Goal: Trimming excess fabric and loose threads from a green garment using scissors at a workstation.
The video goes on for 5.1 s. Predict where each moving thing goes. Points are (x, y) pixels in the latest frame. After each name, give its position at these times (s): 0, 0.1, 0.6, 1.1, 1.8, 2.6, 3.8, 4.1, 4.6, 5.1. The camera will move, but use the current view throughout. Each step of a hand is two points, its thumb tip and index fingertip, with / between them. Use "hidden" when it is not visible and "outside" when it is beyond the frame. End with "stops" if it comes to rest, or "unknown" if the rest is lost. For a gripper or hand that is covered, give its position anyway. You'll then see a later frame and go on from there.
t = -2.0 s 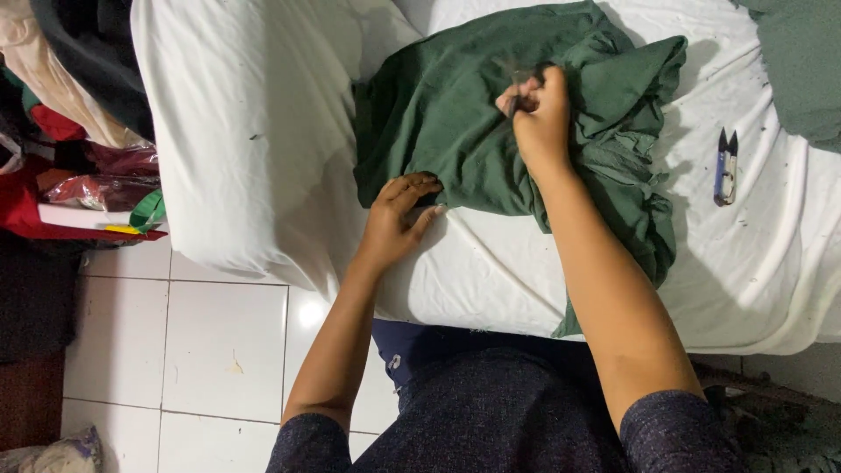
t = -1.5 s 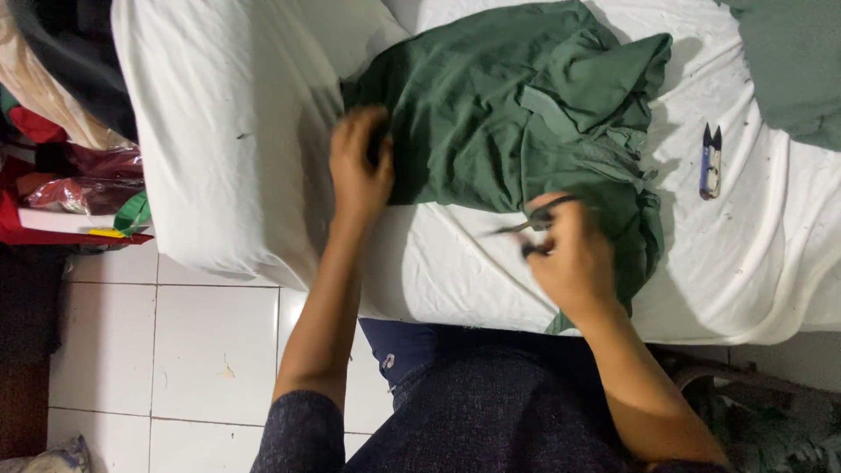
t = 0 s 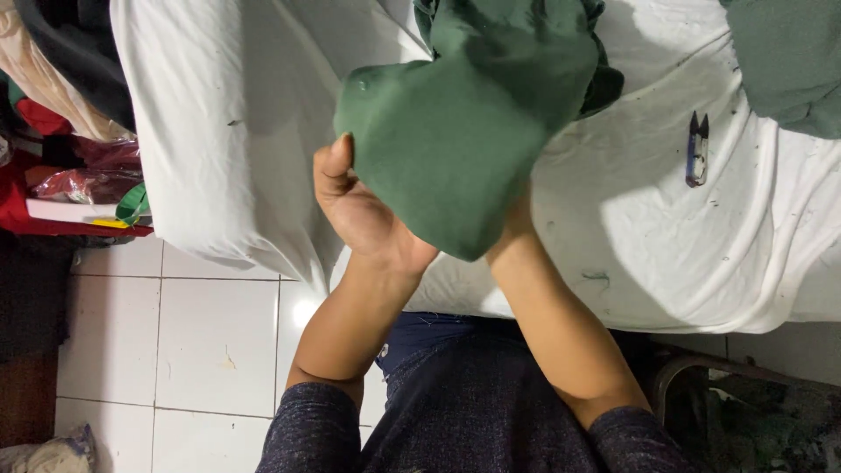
green shirt: (473, 118) (460, 113) (515, 127) (493, 52) (481, 152) (491, 182) (481, 162) (484, 167) stops
black-handled scissors: hidden (564, 143) (717, 171) (648, 182) (580, 192) (629, 281) (481, 92) (446, 109) (528, 112) (504, 214)
left hand: (351, 142)/(379, 99) (307, 135)/(340, 90) (326, 164)/(351, 141) (265, 30)/(281, 16) (374, 222)/(342, 183) (383, 290)/(381, 294) (408, 118)/(399, 108) (406, 118)/(399, 120) (392, 115)/(392, 116) (393, 168)/(389, 182)
right hand: (509, 133)/(505, 140) (545, 119)/(553, 133) (683, 143)/(689, 122) unknown

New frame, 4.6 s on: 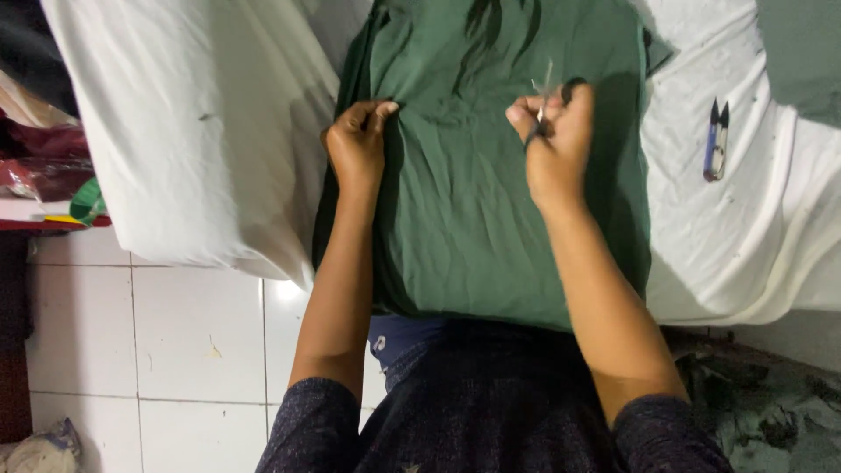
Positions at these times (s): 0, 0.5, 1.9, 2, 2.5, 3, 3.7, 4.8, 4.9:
green shirt: (486, 158) (489, 163) (489, 163) (482, 169) (481, 164) (457, 169) (452, 180) (441, 179) (441, 179)
black-handled scissors: (545, 108) (514, 218) (599, 245) (617, 192) (610, 188) (594, 254) (658, 224) (575, 218) (568, 226)
left hand: (390, 105)/(390, 107) (395, 172)/(390, 187) (428, 355)/(404, 352) (435, 325)/(426, 318) (423, 286)/(424, 290) (415, 276)/(408, 266) (405, 272)/(399, 269) (454, 274)/(448, 214) (439, 268)/(446, 218)
right hand: (511, 116)/(548, 107) (514, 220)/(520, 206) (587, 244)/(608, 239) (599, 197)/(643, 185) (594, 198)/(629, 178) (565, 255)/(594, 237) (610, 218)/(654, 215) (548, 230)/(600, 205) (551, 237)/(591, 215)

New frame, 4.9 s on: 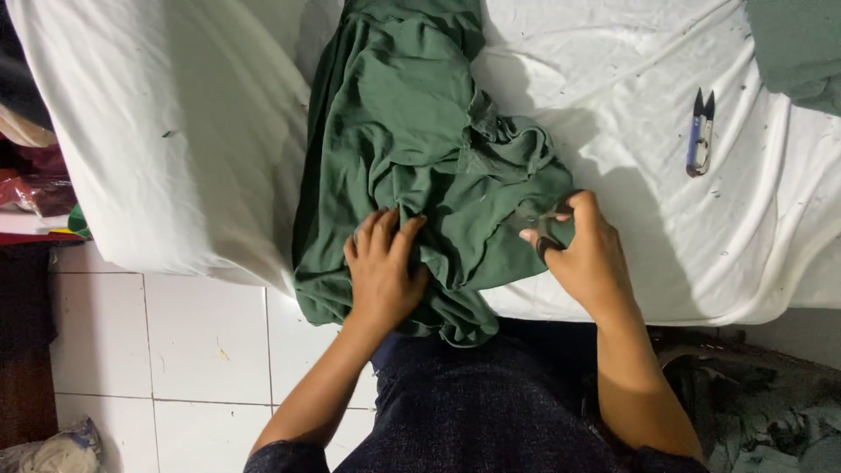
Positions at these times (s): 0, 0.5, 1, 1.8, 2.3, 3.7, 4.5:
green shirt: (420, 177) (438, 160) (434, 160) (427, 155) (425, 139) (421, 148) (404, 184)
black-handled scissors: (543, 222) (705, 153) (596, 246) (549, 271) (530, 311) (601, 146) (502, 173)
left hand: (416, 268)/(418, 217) (306, 141)/(317, 110) (448, 239)/(464, 226) (483, 222)/(484, 219) (485, 175)/(484, 158) (485, 276)/(468, 279) (449, 298)/(448, 265)
right hand: (526, 234)/(566, 210) (615, 155)/(675, 149) (574, 220)/(594, 226) (522, 270)/(550, 259) (519, 320)/(530, 301) (567, 150)/(620, 133) (462, 169)/(483, 171)

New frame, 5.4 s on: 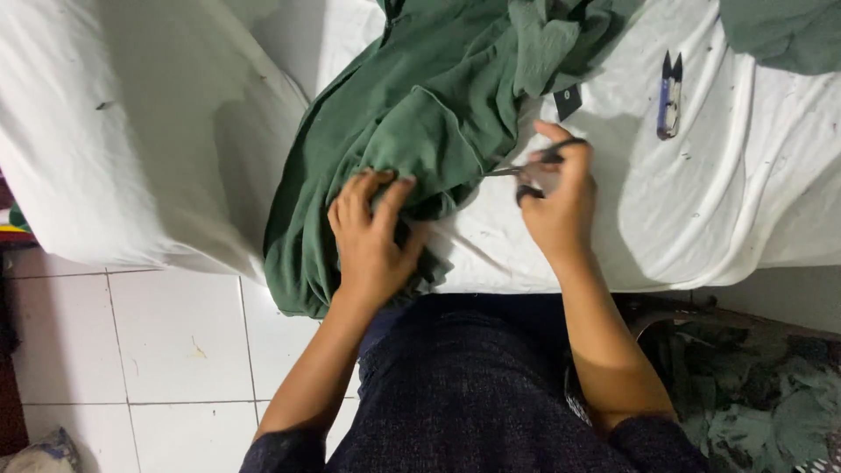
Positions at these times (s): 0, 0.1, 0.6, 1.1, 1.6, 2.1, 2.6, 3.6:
green shirt: (414, 131) (411, 135) (405, 139) (407, 124) (414, 113) outside (412, 69) (398, 115)
black-handled scissors: (528, 168) (503, 164) (538, 94) (471, 222) (513, 80) (742, 61) (567, 102) (671, 101)
left hand: (429, 228)/(409, 187) (401, 197)/(390, 182) (329, 126)/(325, 128) (276, 181)/(263, 165) (394, 184)/(369, 118) outside (344, 113)/(272, 94) (265, 199)/(239, 172)
right hand: (525, 176)/(540, 134) (505, 170)/(513, 130) (509, 97)/(545, 93) (433, 222)/(463, 199) (524, 100)/(536, 63) (653, 36)/(739, 35) (525, 121)/(580, 101) (577, 103)/(627, 109)

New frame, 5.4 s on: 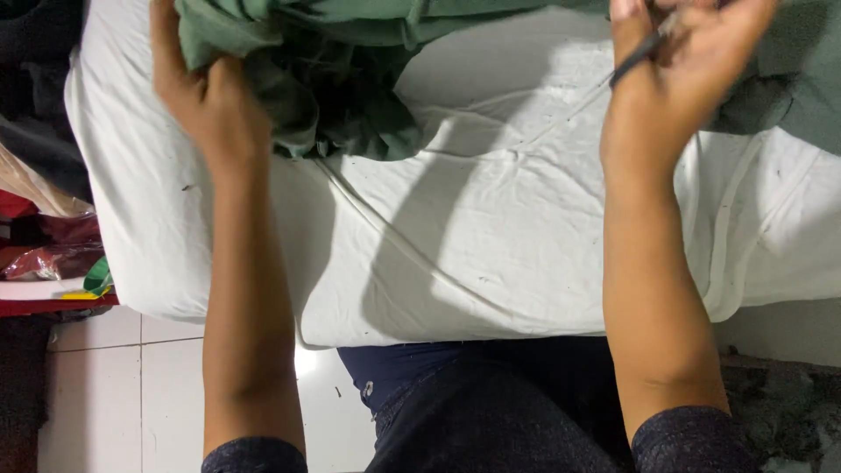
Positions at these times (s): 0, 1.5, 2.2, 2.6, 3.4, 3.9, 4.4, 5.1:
green shirt: (348, 53) (387, 175) (390, 168) (391, 166) (402, 174) (400, 172) (397, 172) (402, 178)
black-handled scissors: hidden (511, 197) (488, 142) (579, 177) (613, 220) (559, 239) (568, 225) (640, 259)
left hand: (233, 67)/(188, 10) (430, 255)/(428, 251) (447, 203)/(445, 196) (435, 198)/(436, 201) (446, 219)/(444, 209) (453, 236)/(453, 222) (455, 248)/(454, 231) (463, 261)/(454, 241)

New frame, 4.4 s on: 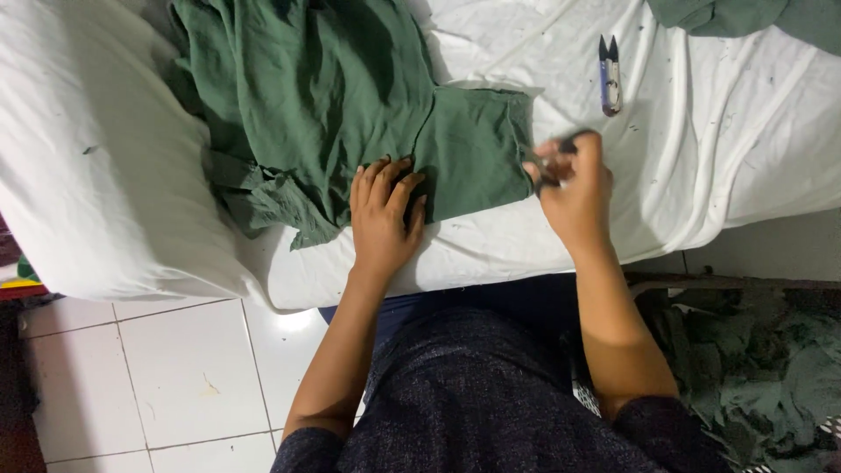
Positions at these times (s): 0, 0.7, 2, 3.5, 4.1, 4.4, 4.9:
green shirt: (348, 112) (354, 118) (364, 135) (363, 147) stops
black-handled scissors: (545, 159) (623, 191) (504, 249) (486, 244) (519, 192) (524, 185) (537, 189)
left hand: (423, 195)/(421, 177) (433, 209)/(422, 187) (481, 195)/(478, 198) (467, 198)/(470, 211) (499, 230)/(482, 216) (493, 224)/(480, 231) (467, 278)/(464, 282)
right hand: (524, 166)/(555, 159) (573, 185)/(610, 179) (502, 270)/(493, 279) (480, 257)/(490, 271) (506, 206)/(531, 187) (500, 201)/(530, 185) (514, 207)/(546, 192)

